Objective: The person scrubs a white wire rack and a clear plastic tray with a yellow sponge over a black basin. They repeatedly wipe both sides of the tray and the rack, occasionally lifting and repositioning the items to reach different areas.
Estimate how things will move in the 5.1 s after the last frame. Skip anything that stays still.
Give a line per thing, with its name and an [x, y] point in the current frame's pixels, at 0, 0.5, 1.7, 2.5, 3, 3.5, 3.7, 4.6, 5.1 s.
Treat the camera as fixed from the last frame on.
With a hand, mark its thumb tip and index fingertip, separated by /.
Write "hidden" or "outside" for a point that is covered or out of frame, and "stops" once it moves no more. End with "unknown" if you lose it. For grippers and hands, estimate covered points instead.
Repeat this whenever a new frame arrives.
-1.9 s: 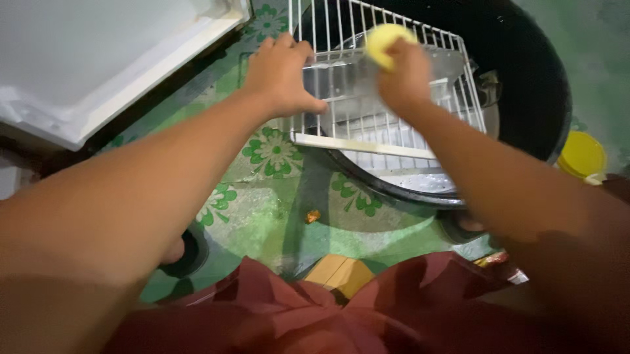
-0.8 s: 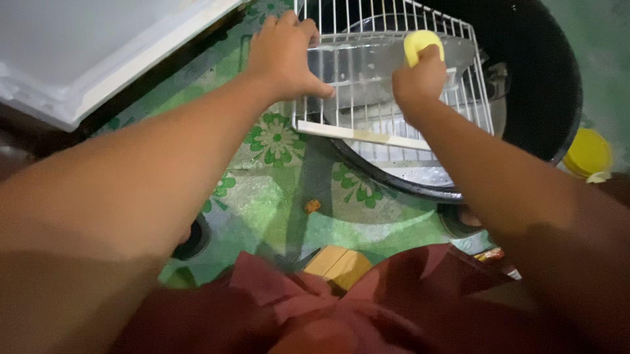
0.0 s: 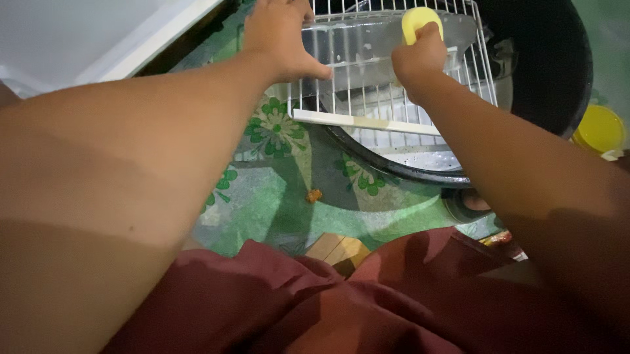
round yellow sponge: [421, 26] [381, 9] [381, 2] [399, 41] [386, 26] [367, 13] [402, 43] [380, 20] [402, 39]
clear plastic tray: [366, 47] [360, 45] [357, 47] [365, 46] [354, 51] [347, 49] [365, 44] [353, 49] [363, 49]
right hand: [403, 52]/[415, 35] [384, 36]/[385, 17] [384, 37]/[383, 3] [391, 67]/[392, 50] [380, 60]/[380, 36] [365, 43]/[369, 26] [398, 72]/[405, 56] [373, 53]/[379, 34] [383, 63]/[393, 49]

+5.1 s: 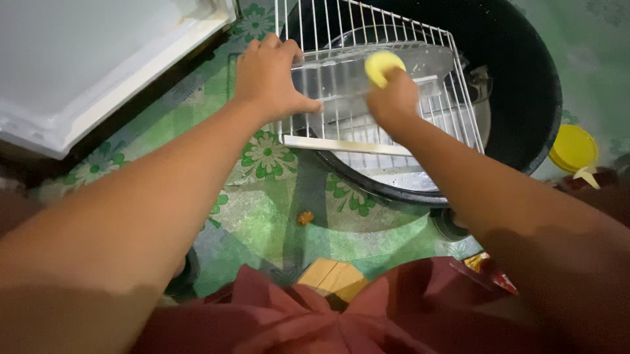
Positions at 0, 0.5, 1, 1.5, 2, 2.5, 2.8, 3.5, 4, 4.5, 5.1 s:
round yellow sponge: [384, 69] [392, 87] [370, 63] [350, 32] [376, 78] [396, 96] [369, 64] [387, 85] [293, 81] [361, 70] [314, 72]
clear plastic tray: [348, 80] [348, 78] [343, 79] [335, 79] [348, 77] [348, 77] [344, 78] [350, 78] [354, 78] [334, 82] [365, 76]
left hand: [315, 109]/[294, 63] [315, 108]/[294, 61] [315, 106]/[295, 61] [317, 110]/[295, 62] [314, 108]/[295, 62] [316, 108]/[296, 61] [315, 108]/[295, 62] [287, 49]/[260, 55] [263, 46]/[256, 48] [264, 54]/[259, 54] [267, 55]/[261, 55]
right hand: [368, 91]/[377, 78] [385, 111]/[387, 94] [368, 91]/[370, 74] [348, 68]/[356, 52] [372, 102]/[373, 89] [391, 116]/[390, 103] [365, 93]/[365, 75] [388, 106]/[387, 88] [297, 112]/[286, 91] [368, 103]/[361, 83] [330, 103]/[316, 75]

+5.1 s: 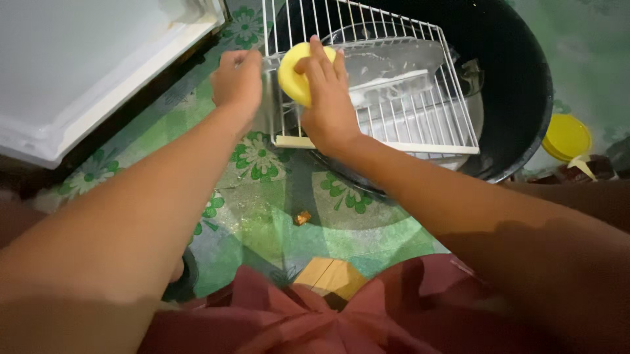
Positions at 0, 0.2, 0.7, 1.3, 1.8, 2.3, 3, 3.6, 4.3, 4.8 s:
round yellow sponge: [303, 73] [342, 71] [395, 69] [320, 50] [352, 59] [309, 53] [334, 34] [439, 58] [432, 67] [312, 16]
clear plastic tray: [354, 75] [317, 81] [338, 81] [325, 80] [328, 90] [371, 61] [382, 49] [353, 61] [351, 55] [384, 44]
left hand: [256, 57]/[250, 58] [258, 60]/[249, 58] [289, 67]/[244, 49] [278, 50]/[258, 63] [264, 72]/[262, 91] [264, 36]/[262, 60] [255, 17]/[250, 33] [278, 30]/[265, 54] [280, 26]/[261, 51] [288, 29]/[260, 57]
right hand: [320, 103]/[305, 75] [353, 101]/[344, 72] [393, 97]/[400, 66] [341, 59]/[316, 41] [355, 75]/[333, 54] [325, 65]/[296, 47] [332, 58]/[309, 26] [433, 79]/[433, 42] [429, 81]/[424, 51] [336, 37]/outside

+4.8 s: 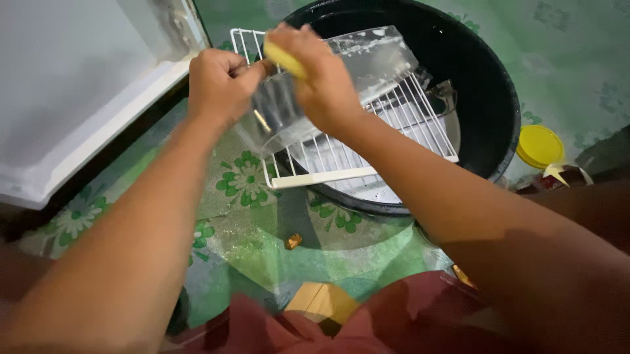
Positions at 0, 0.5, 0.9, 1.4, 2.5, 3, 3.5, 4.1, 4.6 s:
round yellow sponge: [286, 56] [394, 67] [337, 71] [346, 67] [411, 81] [327, 81] [372, 72] [333, 58] [333, 69]
clear plastic tray: [354, 77] [317, 97] [313, 100] [313, 105] [312, 124] [300, 116] [305, 115] [303, 93] [304, 107]
left hand: [266, 68]/[240, 94] [249, 78]/[229, 100] [244, 78]/[235, 97] [264, 79]/[245, 102] [235, 87]/[228, 100] [239, 87]/[229, 105] [230, 97]/[233, 108] [209, 60]/[207, 66] [213, 82]/[212, 96]
right hand: [310, 72]/[278, 42] [394, 76]/[383, 55] [331, 87]/[313, 56] [349, 81]/[330, 58] [409, 90]/[408, 81] [318, 98]/[316, 69] [369, 87]/[369, 66] [332, 84]/[327, 50] [332, 97]/[324, 59]

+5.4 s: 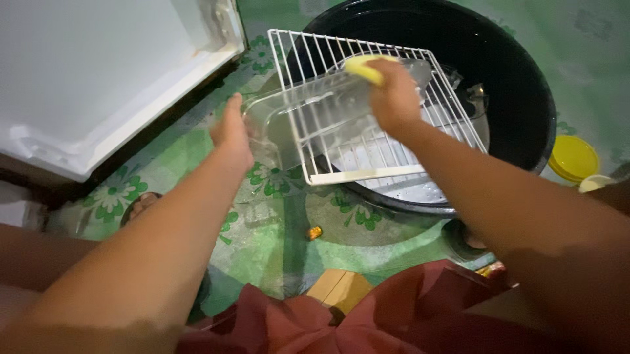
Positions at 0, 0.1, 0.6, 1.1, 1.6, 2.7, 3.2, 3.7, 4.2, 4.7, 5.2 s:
round yellow sponge: [369, 68] [394, 64] [383, 63] [344, 72] [373, 82] [317, 90] [378, 90] [378, 85] [378, 61] [376, 60] [344, 61]
clear plastic tray: [333, 108] [333, 108] [331, 91] [333, 91] [334, 93] [353, 85] [334, 95] [334, 95] [338, 65] [335, 57] [333, 60]
left hand: [236, 97]/[244, 115] [235, 99]/[249, 120] [228, 75]/[248, 98] [230, 92]/[248, 114] [231, 89]/[249, 112] [229, 93]/[252, 114] [255, 68]/[244, 90] [298, 110]/[247, 71] [300, 53]/[247, 31] [299, 43]/[247, 23] [291, 46]/[245, 27]
right hand: [377, 84]/[367, 66] [392, 84]/[391, 65] [379, 88]/[380, 59] [355, 106]/[341, 70] [395, 109]/[387, 79] [326, 120]/[307, 81] [386, 118]/[379, 83] [386, 112]/[381, 81] [382, 93]/[380, 59] [381, 89]/[377, 56] [348, 98]/[336, 56]

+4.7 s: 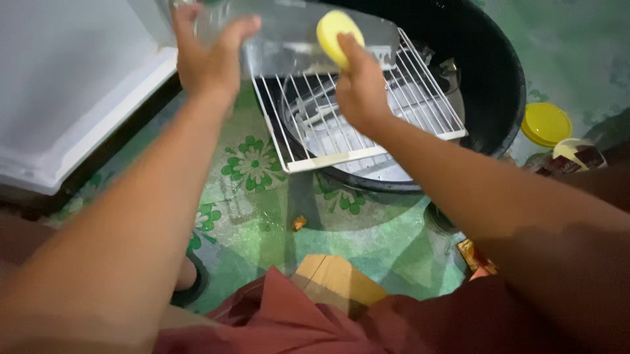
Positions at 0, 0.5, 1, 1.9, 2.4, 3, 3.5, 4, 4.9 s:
round yellow sponge: [340, 38] [304, 41] [302, 48] [369, 57] [356, 67] [311, 80] [324, 74] [354, 86] [381, 100]
clear plastic tray: [295, 37] [294, 41] [305, 27] [336, 48] [348, 48] [369, 43] [364, 62] [361, 74] [354, 87]
left hand: [253, 25]/[199, 8] [247, 29]/[197, 13] [218, 32]/[202, 54] [235, 16]/[248, 58] [255, 35]/[276, 76] [290, 43]/[279, 62] [286, 59]/[262, 34] [293, 68]/[265, 34] [270, 77]/[266, 54]
right hand: [348, 69]/[340, 35] [314, 80]/[295, 36] [313, 84]/[291, 49] [399, 66]/[391, 43] [366, 70]/[362, 55] [320, 86]/[306, 75] [350, 74]/[342, 58] [354, 107]/[351, 89] [398, 115]/[387, 94]

